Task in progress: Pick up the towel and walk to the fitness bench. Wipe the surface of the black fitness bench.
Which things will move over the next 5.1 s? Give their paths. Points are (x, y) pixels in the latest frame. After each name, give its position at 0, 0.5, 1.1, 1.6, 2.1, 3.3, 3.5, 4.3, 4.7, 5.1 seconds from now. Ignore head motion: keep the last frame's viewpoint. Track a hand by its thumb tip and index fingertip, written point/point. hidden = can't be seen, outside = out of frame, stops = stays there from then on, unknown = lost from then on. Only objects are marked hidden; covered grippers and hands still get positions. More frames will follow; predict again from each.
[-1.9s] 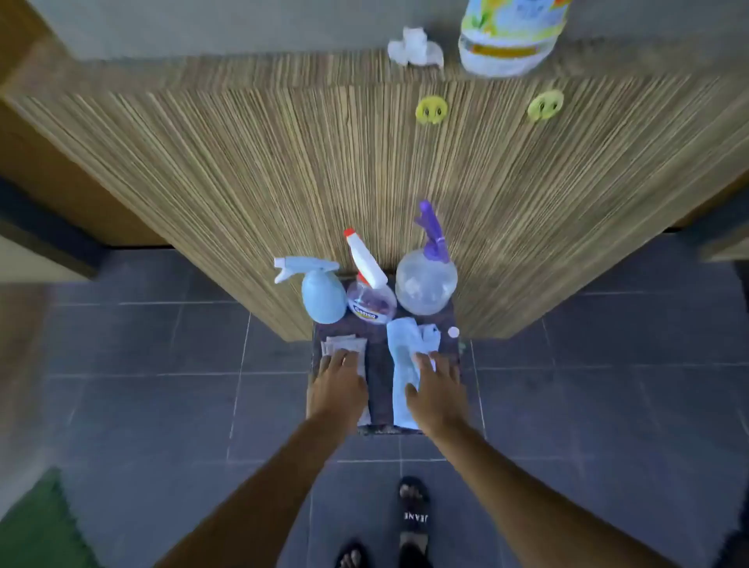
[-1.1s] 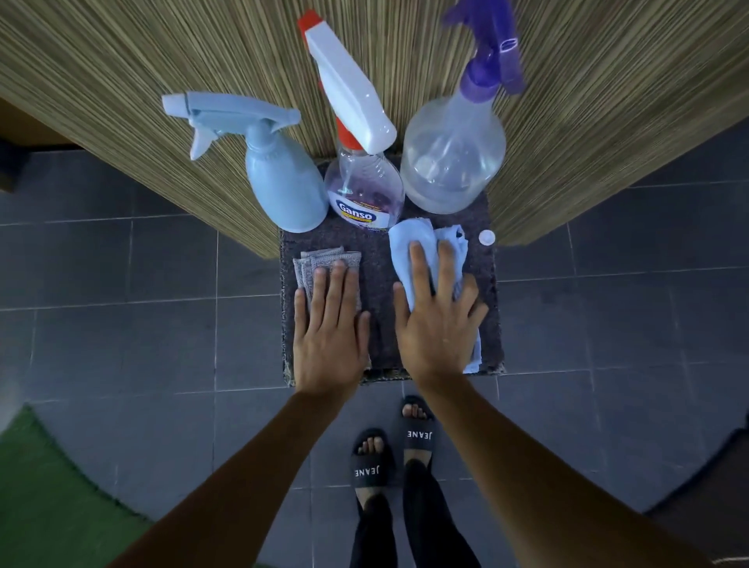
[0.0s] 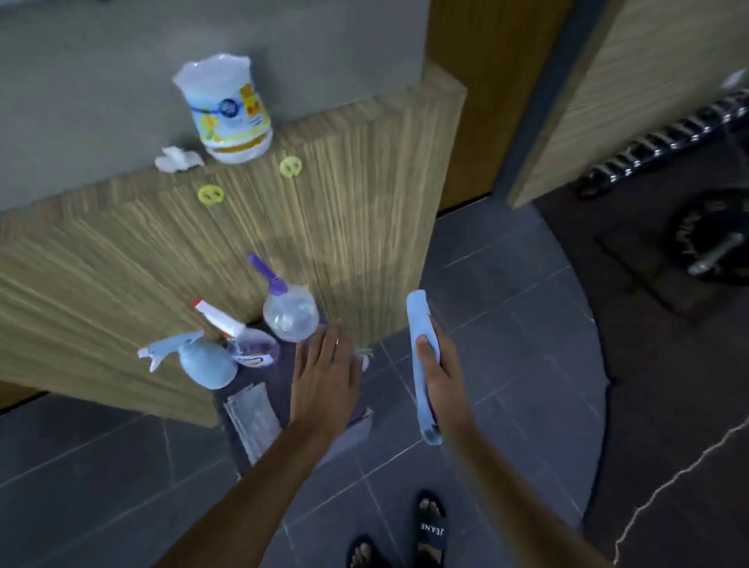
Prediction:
light blue folded towel: (424, 367) outside outside outside outside outside outside outside outside outside
left hand: (354, 356)/(343, 336) (735, 277)/(725, 241) outside outside outside outside outside outside outside outside
right hand: (420, 334)/(412, 316) outside outside outside outside outside outside outside outside outside

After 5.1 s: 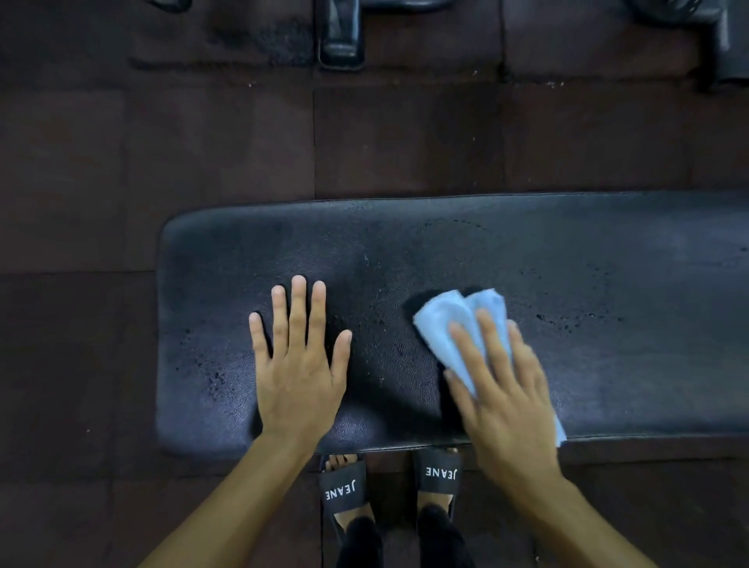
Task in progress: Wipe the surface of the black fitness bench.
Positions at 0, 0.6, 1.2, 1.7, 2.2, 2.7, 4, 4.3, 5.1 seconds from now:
light blue folded towel: (487, 365) (370, 283) (341, 264) (221, 264) (187, 375) (346, 373) (528, 246) (659, 285) (723, 277)
left hand: (340, 332)/(310, 287) (336, 318)/(319, 276) (373, 246)/(360, 201) (247, 241)/(227, 197) (214, 349)/(174, 312) (386, 349)/(352, 309) (471, 313)/(451, 270) (504, 319)/(475, 271) (541, 321)/(521, 276)
right hand: (453, 373)/(457, 325) (396, 270)/(400, 226) (429, 268)/(441, 228) (409, 274)/(428, 230) (410, 277)/(429, 234) (437, 285)/(454, 240) (490, 238)/(497, 196) (618, 276)/(630, 236) (682, 255)/(702, 218)

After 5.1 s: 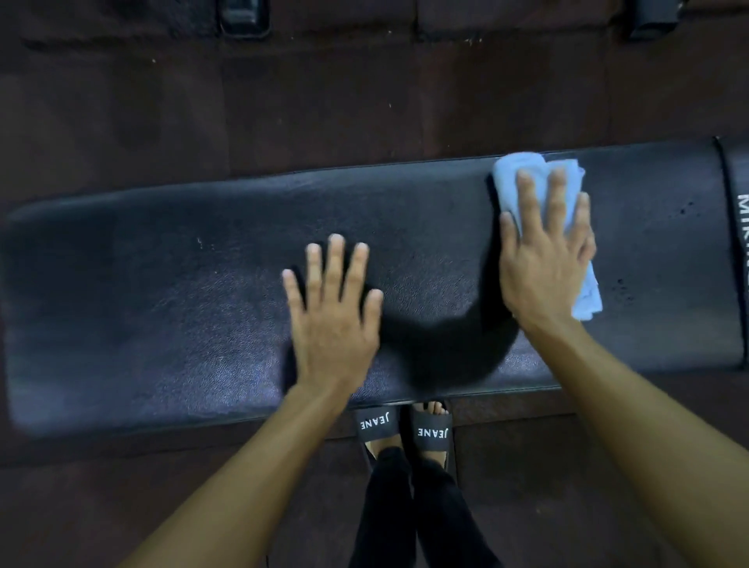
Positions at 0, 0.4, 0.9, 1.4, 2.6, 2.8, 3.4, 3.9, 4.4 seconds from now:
light blue folded towel: (547, 237) (527, 321) (640, 205) (616, 334) outside outside outside outside outside
left hand: (370, 291)/(352, 248) (447, 289)/(431, 247) (498, 279)/(476, 235) (512, 265)/(489, 224) (683, 241)/(670, 199) (705, 234)/(693, 192) stops
right hand: (509, 217)/(530, 179) (484, 316)/(485, 276) (608, 194)/(610, 156) (570, 325)/(585, 286) outside outside outside outside outside

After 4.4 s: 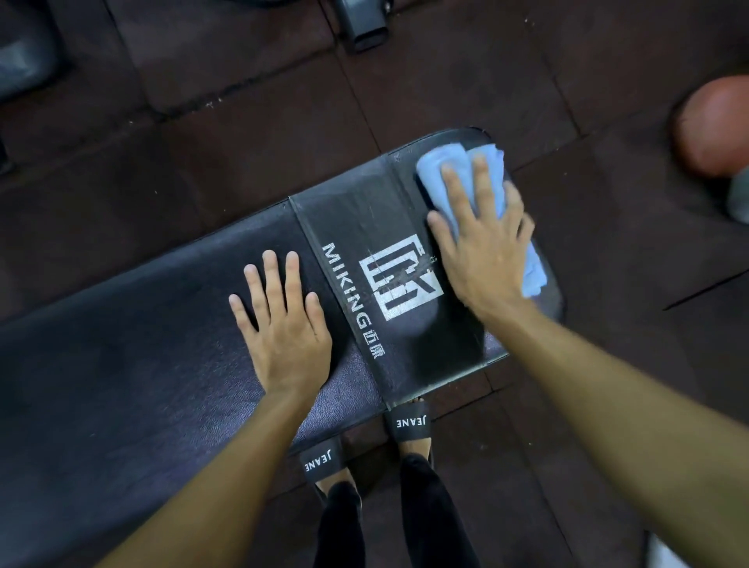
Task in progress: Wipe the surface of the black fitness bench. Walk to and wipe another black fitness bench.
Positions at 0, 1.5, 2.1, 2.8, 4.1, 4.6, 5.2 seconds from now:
light blue folded towel: (481, 225) hidden hidden hidden hidden hidden outside

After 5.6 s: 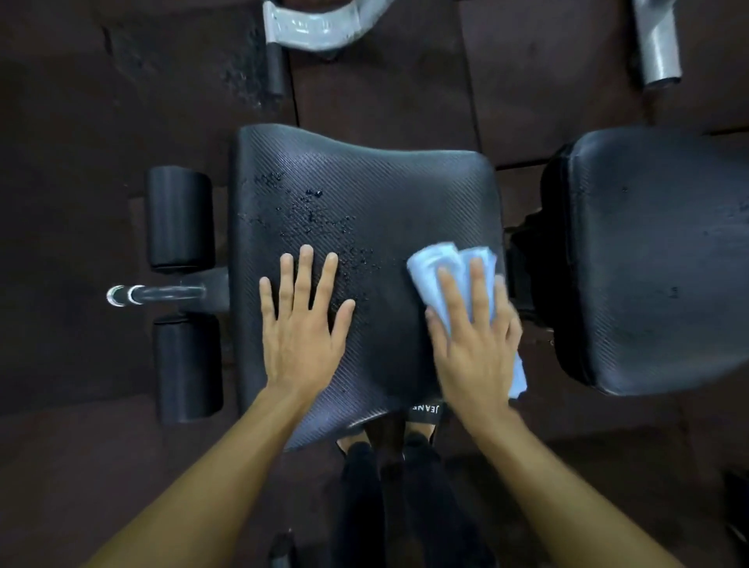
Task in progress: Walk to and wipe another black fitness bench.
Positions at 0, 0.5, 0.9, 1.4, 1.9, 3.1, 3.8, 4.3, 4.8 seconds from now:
light blue folded towel: (467, 321) (407, 290) (447, 229) (366, 209) (321, 191) (275, 355) (391, 334) (421, 309) (449, 289)
left hand: (344, 303)/(324, 260) (332, 298)/(316, 257) (326, 298)/(311, 258) (377, 211)/(359, 168) (348, 179)/(329, 128) (311, 333)/(273, 299) (432, 324)/(404, 284) (341, 295)/(318, 260) (343, 296)/(320, 258)
right hand: (434, 309)/(448, 272) (378, 291)/(381, 250) (414, 213)/(431, 176) (435, 193)/(442, 157) (434, 212)/(446, 171) (434, 212)/(446, 171) (434, 208)/(442, 171) (386, 318)/(406, 275) (419, 288)/(433, 248)

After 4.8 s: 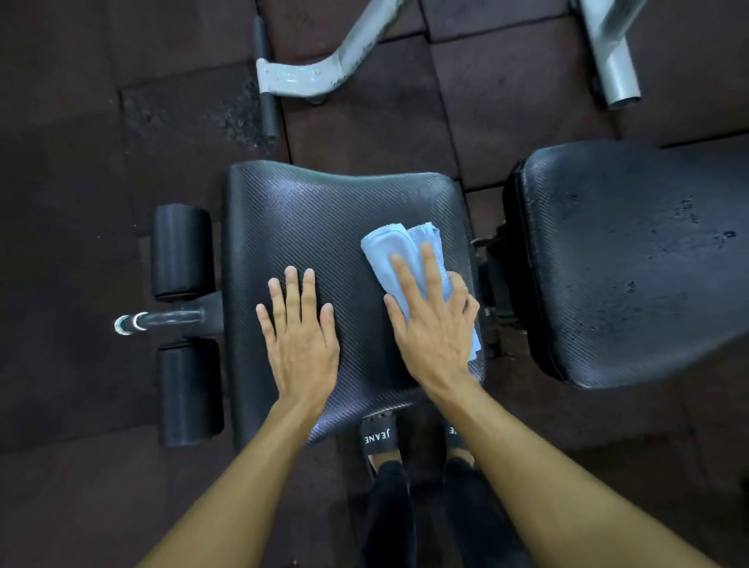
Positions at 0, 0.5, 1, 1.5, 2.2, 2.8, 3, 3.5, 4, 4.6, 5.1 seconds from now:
light blue folded towel: (420, 295) (614, 275) (743, 262) (666, 223) (639, 189) (570, 254) (588, 314) (716, 270) (748, 262) outside outside
left hand: (323, 307)/(302, 274) (515, 274)/(495, 240) (614, 273)/(589, 237) (633, 240)/(604, 208) (669, 178)/(665, 141) (584, 244)/(567, 207) (606, 304)/(578, 271) outside/(729, 225) (666, 243)/(640, 210) (700, 242)/(675, 207) (699, 241)/(675, 207)
right hand: (393, 296)/(403, 259) (592, 270)/(598, 233) (707, 252)/(725, 220) (641, 212)/(639, 181) (717, 200)/(723, 170) (718, 201)/(726, 169) (717, 201)/(727, 167) outside (709, 254)/(716, 215) outside outside

